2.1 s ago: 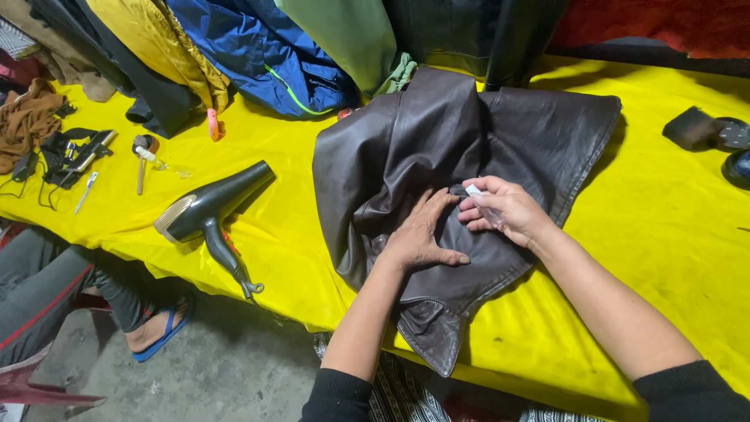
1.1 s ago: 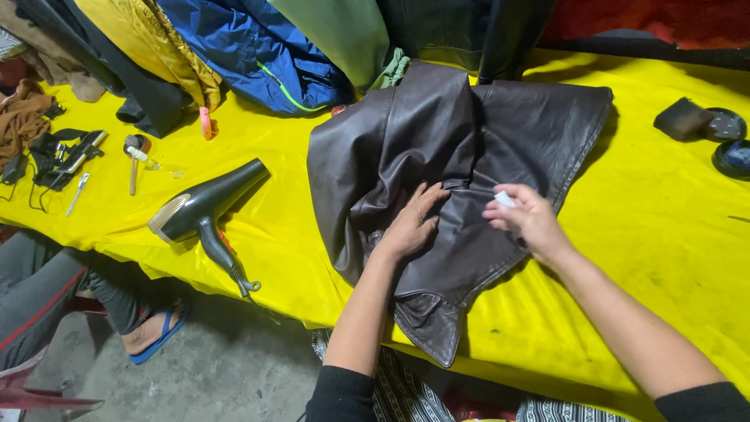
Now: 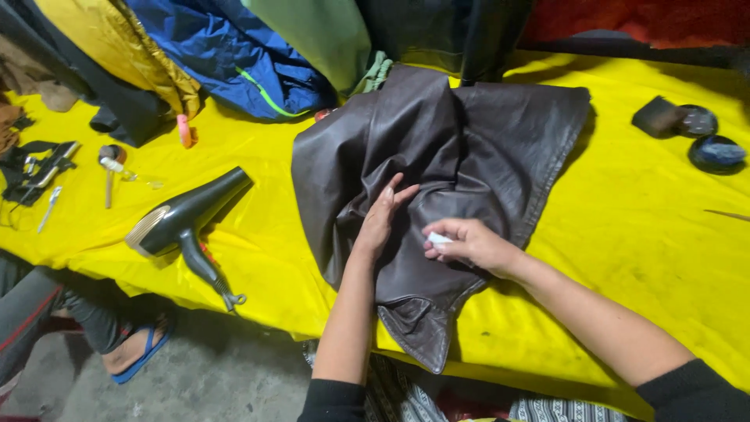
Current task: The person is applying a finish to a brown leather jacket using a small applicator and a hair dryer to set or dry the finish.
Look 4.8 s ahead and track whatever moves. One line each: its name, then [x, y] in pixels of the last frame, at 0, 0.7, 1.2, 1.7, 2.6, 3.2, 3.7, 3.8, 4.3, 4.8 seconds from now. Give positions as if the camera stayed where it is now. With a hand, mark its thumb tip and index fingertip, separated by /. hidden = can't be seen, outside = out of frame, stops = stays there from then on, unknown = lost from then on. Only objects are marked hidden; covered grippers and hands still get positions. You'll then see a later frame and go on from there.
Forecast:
small clear spray bottle with white top: [445, 243] [653, 190] stops
pink-handled thread snips: hidden outside hidden hidden [429, 255] [419, 285] [422, 289] [423, 289] [431, 290] [432, 279]
left hand: [389, 190]/[407, 179] [422, 220]/[428, 191] [359, 290]/[355, 267] [348, 315]/[326, 299] [363, 312]/[352, 297] [406, 298]/[398, 284] stops
right hand: [438, 241]/[427, 222] [668, 172]/[683, 156] unknown

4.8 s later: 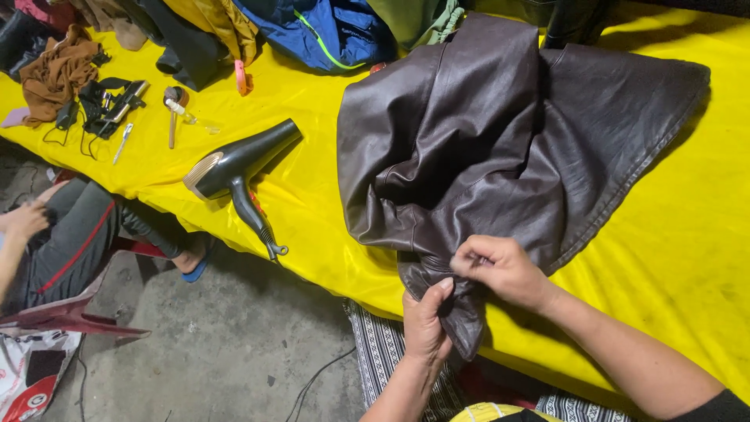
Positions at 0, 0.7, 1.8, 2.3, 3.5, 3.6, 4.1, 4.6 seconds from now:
pink-handled thread snips: [478, 261] [456, 237] [464, 268] [466, 260] [467, 240] [473, 240] [475, 267] [471, 264]
left hand: [450, 280]/[441, 263] [442, 274]/[437, 254] [443, 275]/[440, 259] [444, 276]/[441, 258] [452, 259]/[445, 248] [448, 257]/[442, 247] [443, 262]/[441, 256] [442, 262]/[443, 257]
right hand: [455, 260]/[459, 263] [440, 249]/[444, 252] [445, 278]/[446, 257] [444, 263]/[451, 263] [449, 247]/[449, 246] [451, 242]/[453, 245] [461, 274]/[451, 247] [459, 274]/[450, 255]

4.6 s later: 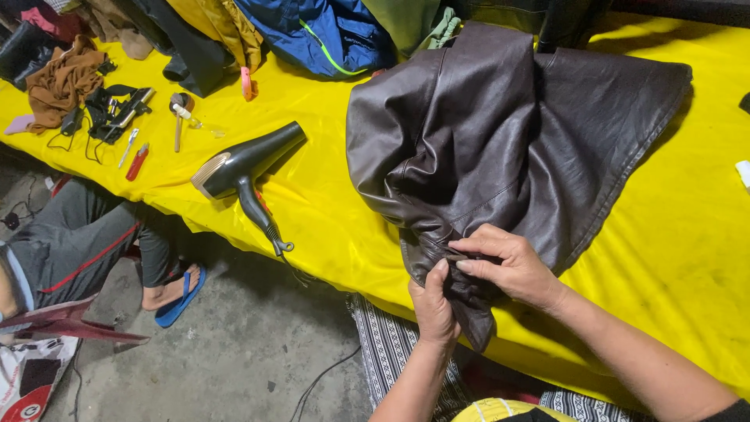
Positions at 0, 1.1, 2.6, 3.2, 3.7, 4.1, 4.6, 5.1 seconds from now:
pink-handled thread snips: [471, 256] [467, 237] [475, 234] [475, 253] [469, 247] [461, 252] [470, 231] [508, 198]
left hand: [443, 254]/[445, 248] [450, 253]/[448, 249] [453, 255]/[447, 246] [421, 256]/[442, 239] [424, 249]/[438, 238] [424, 251]/[433, 239] [427, 251]/[437, 235] [420, 254]/[438, 238]
right hand: [460, 265]/[451, 247] [440, 238]/[449, 235] [443, 244]/[449, 213] [442, 266]/[448, 226] [450, 249]/[438, 228] [442, 255]/[436, 237] [442, 246]/[442, 218] [493, 199]/[490, 184]

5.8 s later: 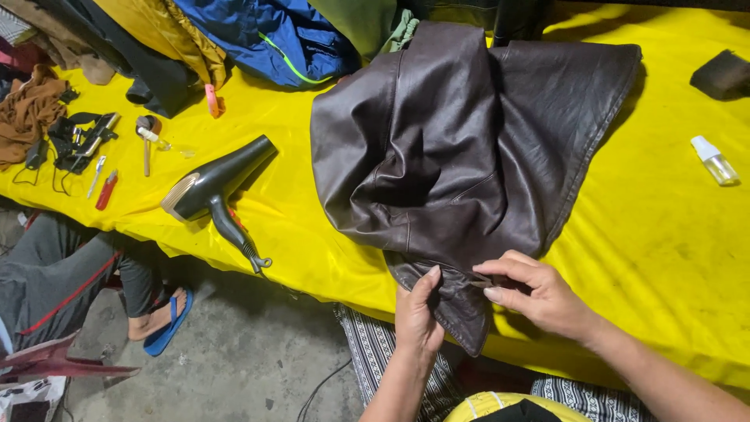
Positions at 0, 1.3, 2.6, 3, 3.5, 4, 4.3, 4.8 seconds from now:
pink-handled thread snips: [487, 281] [520, 236] [497, 283] [510, 289] [517, 285] [519, 271] [522, 279] [517, 297]
left hand: [439, 269]/[430, 256] [430, 272]/[429, 252] [460, 288]/[459, 272] [460, 288]/[454, 272] [461, 290]/[452, 270] [460, 289]/[451, 269] [467, 290]/[468, 286] [474, 293]/[471, 283]
right hand: [488, 292]/[473, 270] [501, 241]/[484, 238] [493, 291]/[487, 271] [492, 292]/[490, 280] [491, 283]/[493, 285] [497, 277]/[494, 270] [493, 285]/[492, 254] [505, 309]/[495, 274]

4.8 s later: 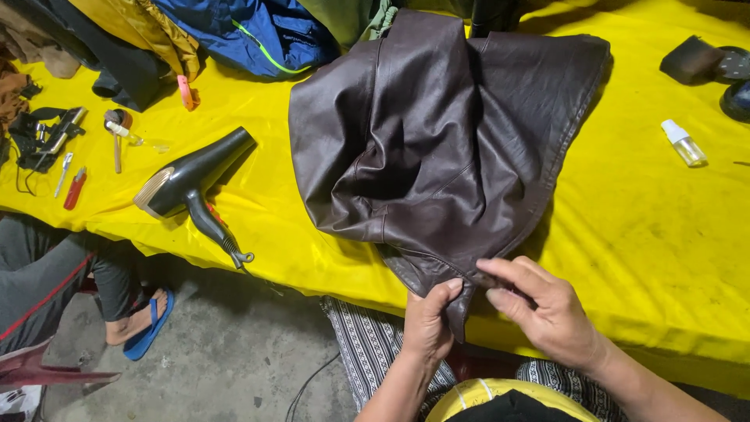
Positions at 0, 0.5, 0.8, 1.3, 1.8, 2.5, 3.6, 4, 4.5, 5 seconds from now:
pink-handled thread snips: [500, 284] [483, 282] [483, 282] [483, 285] [486, 282] [520, 255] [488, 285] [501, 280] [552, 241] [532, 242]
left hand: [459, 282]/[456, 272] [460, 285]/[451, 260] [460, 285]/[451, 259] [466, 287]/[457, 270] [466, 281]/[456, 267] [471, 285]/[460, 286] [464, 288]/[460, 268] [466, 286]/[459, 263] [466, 287]/[466, 286] [468, 280]/[465, 280]
right hand: [490, 296]/[479, 262] [478, 294]/[471, 269] [480, 291]/[470, 270] [487, 281]/[477, 278] [482, 277]/[479, 280] [487, 272]/[492, 252] [482, 295]/[473, 270] [477, 292]/[475, 265] [524, 242]/[524, 253] [497, 257]/[513, 253]

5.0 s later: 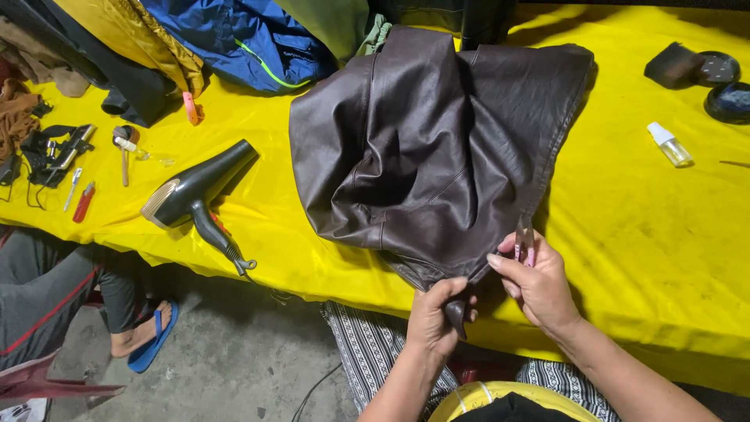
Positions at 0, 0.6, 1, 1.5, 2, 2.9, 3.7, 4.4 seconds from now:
pink-handled thread snips: [524, 243] [497, 280] [504, 266] [510, 212] [478, 156] [421, 162] [526, 159] [477, 132]
left hand: [463, 281]/[460, 282] [459, 276]/[458, 266] [460, 276]/[460, 270] [457, 337]/[451, 354] [432, 261]/[396, 223] [435, 269]/[382, 218] [427, 202]/[414, 164] [432, 213]/[413, 159]
right hand: [491, 258]/[505, 254] [487, 288]/[480, 258] [493, 276]/[483, 253] [496, 224]/[483, 222] [461, 161]/[453, 159] [415, 170]/[416, 171] [509, 166]/[512, 143] [467, 141]/[462, 128]

